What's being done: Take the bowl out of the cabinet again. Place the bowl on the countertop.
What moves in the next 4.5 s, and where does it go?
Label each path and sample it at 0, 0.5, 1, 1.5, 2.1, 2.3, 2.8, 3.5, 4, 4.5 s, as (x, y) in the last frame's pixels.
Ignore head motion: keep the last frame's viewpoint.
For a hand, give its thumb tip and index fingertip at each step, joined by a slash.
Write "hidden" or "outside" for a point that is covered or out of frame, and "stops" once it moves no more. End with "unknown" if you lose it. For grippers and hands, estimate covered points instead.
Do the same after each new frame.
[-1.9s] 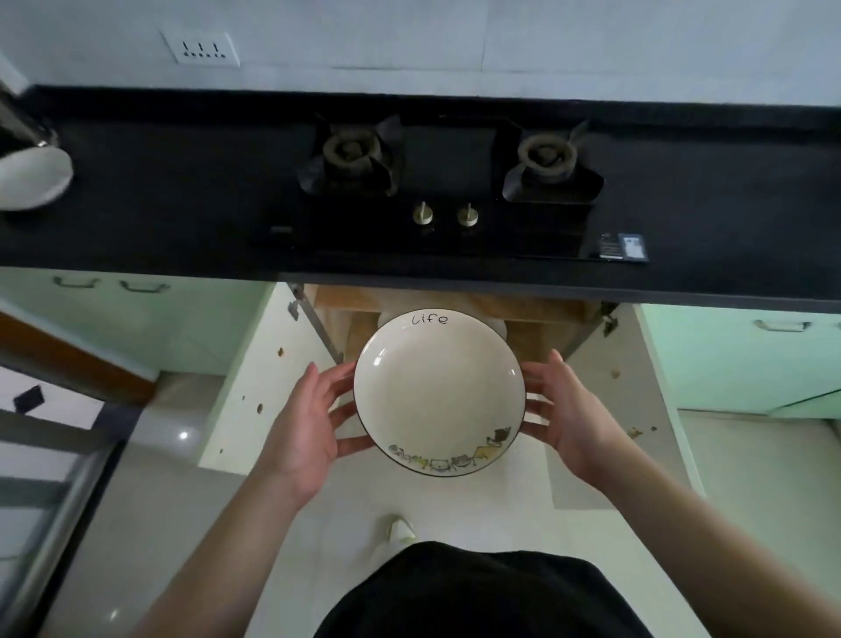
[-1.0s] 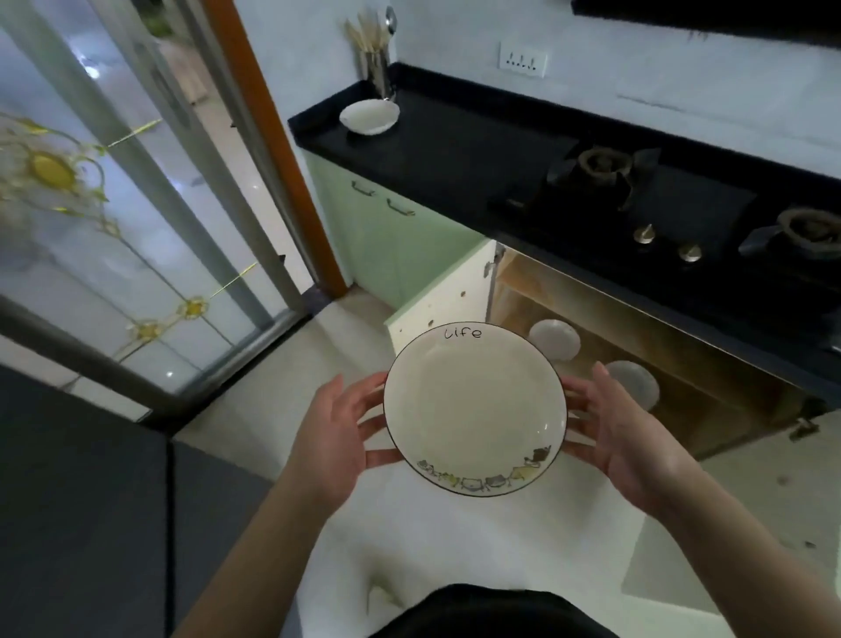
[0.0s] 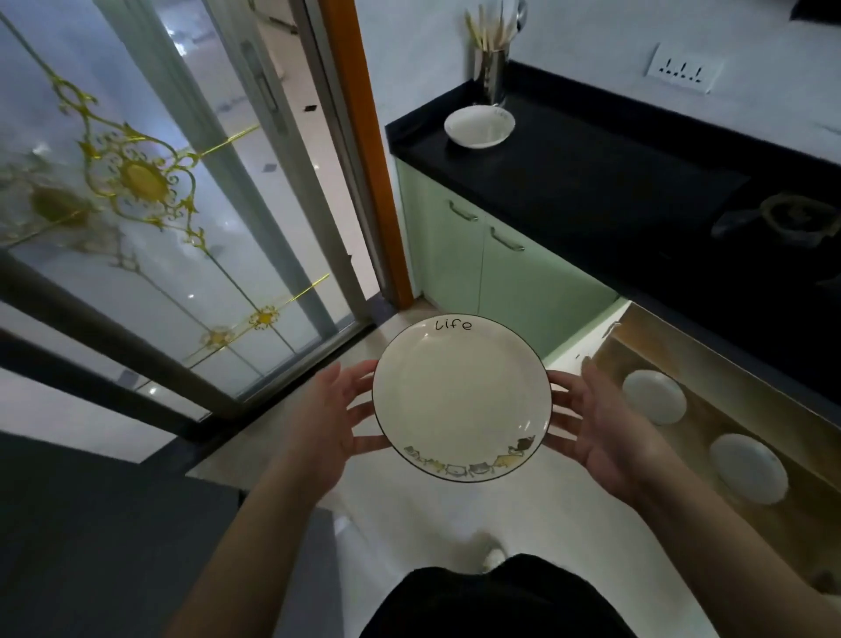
white 'Life' bowl with cartoon cats: (461, 397) (414, 301) (412, 231) (483, 191) (512, 165) (515, 163) (546, 166) (573, 178) stops
left hand: (347, 370)/(384, 364) (315, 269)/(353, 274) (352, 186)/(376, 196) (428, 143)/(454, 160) (471, 125)/(490, 137) (482, 125)/(495, 136) (526, 131)/(533, 138) (551, 145)/(556, 150) (547, 145)/(543, 156) (552, 147)/(556, 147)
right hand: (581, 359)/(535, 375) (506, 264)/(474, 285) (489, 212)/(464, 226) (554, 176)/(533, 194) (570, 152)/(551, 175) (569, 153)/(555, 176) (601, 164)/(585, 183) (632, 175)/(615, 197) (640, 177)/(622, 192) (639, 181)/(616, 196)

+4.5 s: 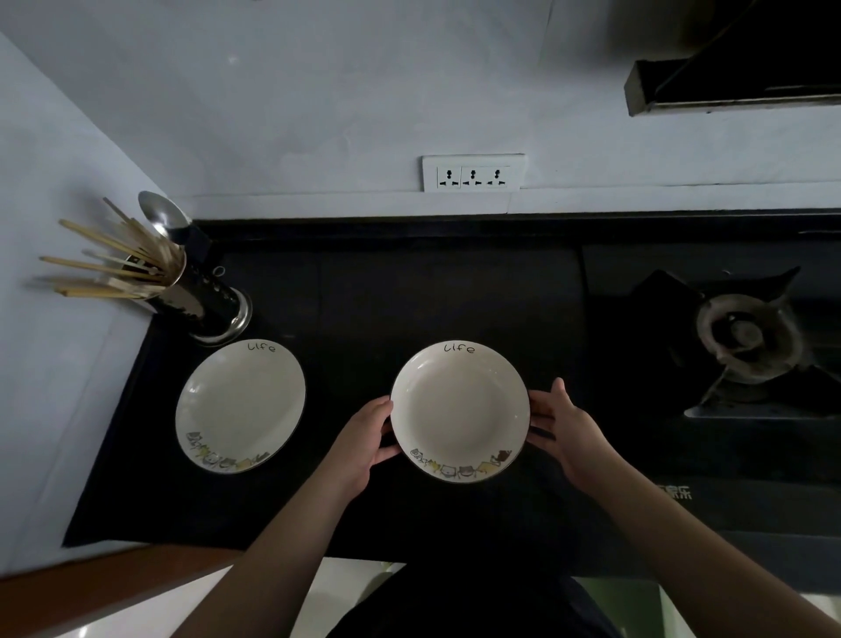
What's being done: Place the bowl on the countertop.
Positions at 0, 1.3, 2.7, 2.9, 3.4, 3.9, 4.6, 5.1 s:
left hand: (397, 398)/(401, 394) (328, 493)/(318, 422) outside unknown
right hand: (551, 382)/(522, 395) (410, 495)/(429, 429) unknown

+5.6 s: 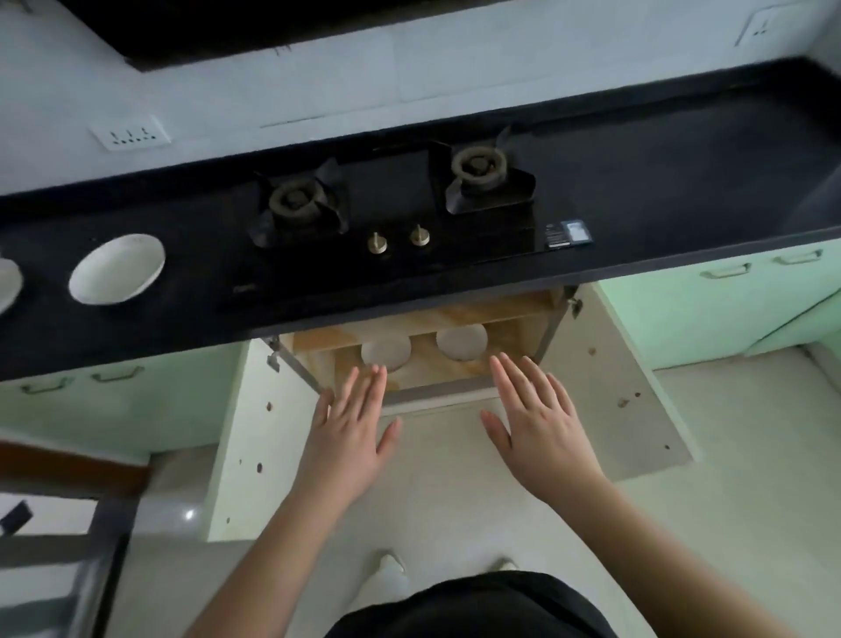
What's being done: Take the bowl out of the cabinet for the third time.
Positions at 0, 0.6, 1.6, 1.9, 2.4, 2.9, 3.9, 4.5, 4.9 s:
white 'Life' bowl with cartoon cats: (386, 350) (386, 350) (386, 350) (386, 350) (386, 350) (386, 350) (386, 350) (385, 366) (385, 371)
left hand: (398, 416)/(378, 363) (305, 426)/(295, 393) (359, 363)/(350, 343) (363, 358)/(353, 340) (367, 373)/(362, 356) (375, 377)/(369, 364) (383, 387)/(382, 372) (360, 365)/(357, 364) (352, 365)/(363, 372)
right hand: (483, 406)/(496, 359) (352, 413)/(366, 370) (378, 355)/(381, 334) (382, 354)/(383, 333) (389, 379)/(384, 362) (395, 370)/(389, 353) (399, 376)/(397, 366) (408, 349)/(409, 351) (410, 345)/(409, 354)

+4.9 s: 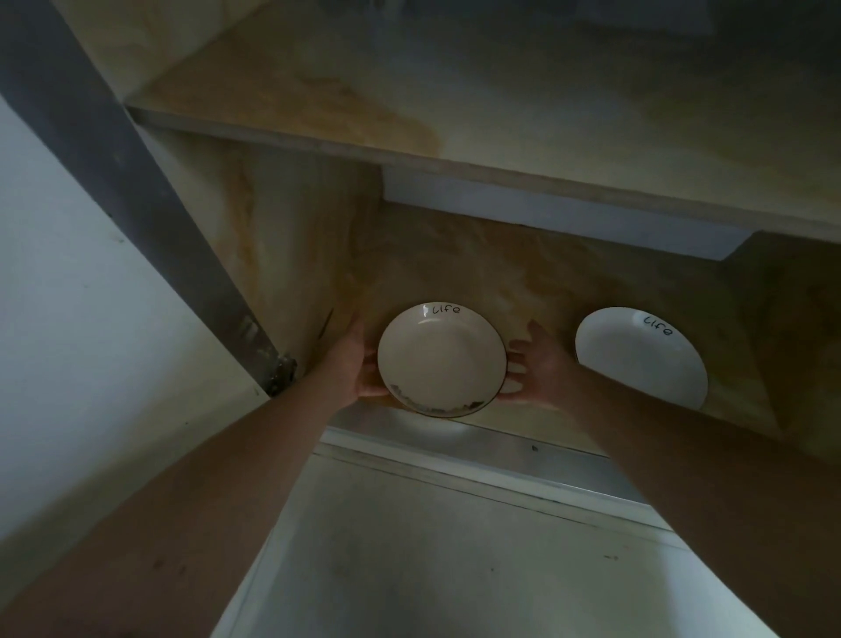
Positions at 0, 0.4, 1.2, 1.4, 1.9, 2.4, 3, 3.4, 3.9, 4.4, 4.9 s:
white 'Life' bowl with cartoon cats: (442, 359) (423, 365) (444, 564) hidden hidden hidden hidden hidden hidden hidden hidden
left hand: (367, 312)/(387, 341) (348, 314)/(374, 347) (268, 476)/(342, 494) outside unknown
right hand: (526, 323)/(504, 346) (503, 324)/(476, 354) (603, 477)/(545, 517) outside unknown

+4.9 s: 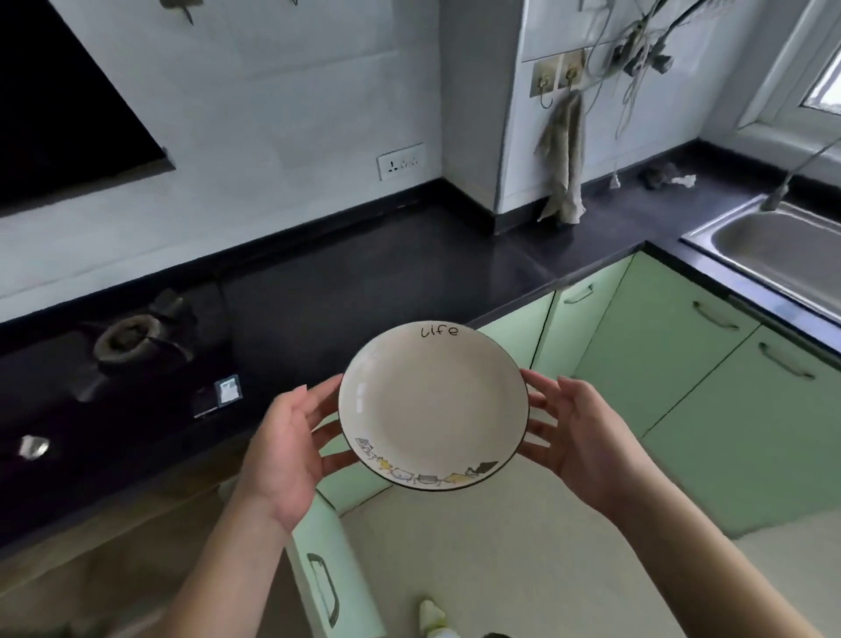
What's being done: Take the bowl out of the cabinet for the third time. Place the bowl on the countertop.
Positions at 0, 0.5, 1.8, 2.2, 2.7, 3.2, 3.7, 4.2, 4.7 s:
white 'Life' bowl with cartoon cats: (434, 405) (364, 326) (296, 309) (289, 305) stops
left hand: (304, 388)/(348, 376) (261, 324)/(295, 313) (236, 311)/(248, 309) (235, 308)/(244, 305) (235, 319)/(245, 319) (241, 316)/(246, 314) (261, 316)/(253, 314) (313, 326)/(291, 320) (301, 459)/(264, 466)
right hand: (554, 385)/(510, 373) (448, 297)/(416, 296) (343, 280)/(330, 292) (336, 277)/(324, 289) (337, 272)/(325, 289) (336, 270)/(326, 289) (327, 271)/(329, 272) (371, 284)/(367, 274) (350, 341)/(328, 331)

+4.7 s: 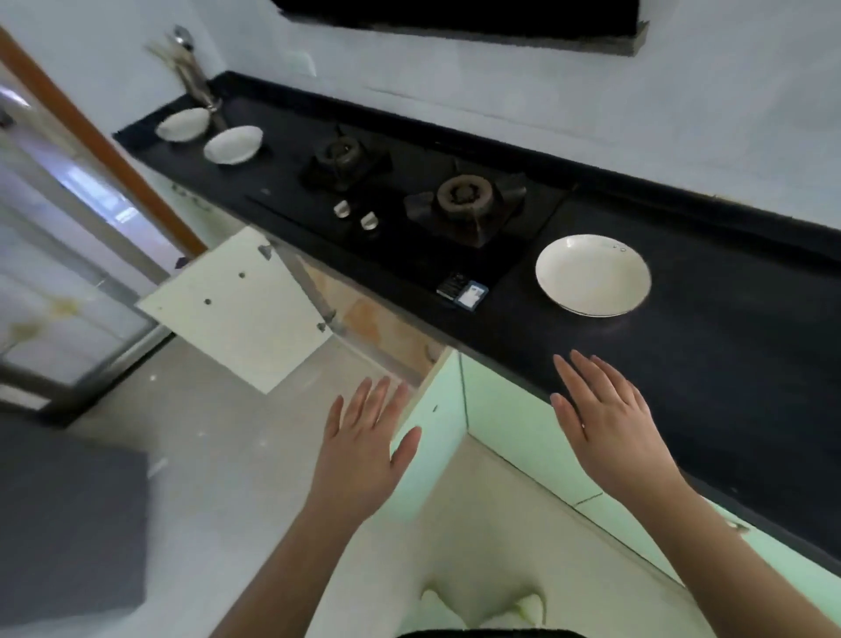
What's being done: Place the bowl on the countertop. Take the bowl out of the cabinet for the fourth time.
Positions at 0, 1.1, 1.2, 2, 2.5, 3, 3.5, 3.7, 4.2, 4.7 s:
left hand: (411, 426)/(400, 391) outside outside outside outside/(4, 320) (150, 302)/(180, 269) (199, 290)/(231, 268) (213, 276)/(243, 257) (273, 286)/(299, 273) (328, 330)/(345, 316)
right hand: (556, 395)/(559, 354) outside/(19, 586) outside/(12, 584) (42, 410)/(57, 386) (59, 338)/(83, 310) (197, 319)/(227, 295) (244, 307)/(270, 286) (247, 295)/(274, 279) (291, 302)/(317, 288) (344, 327)/(364, 315)

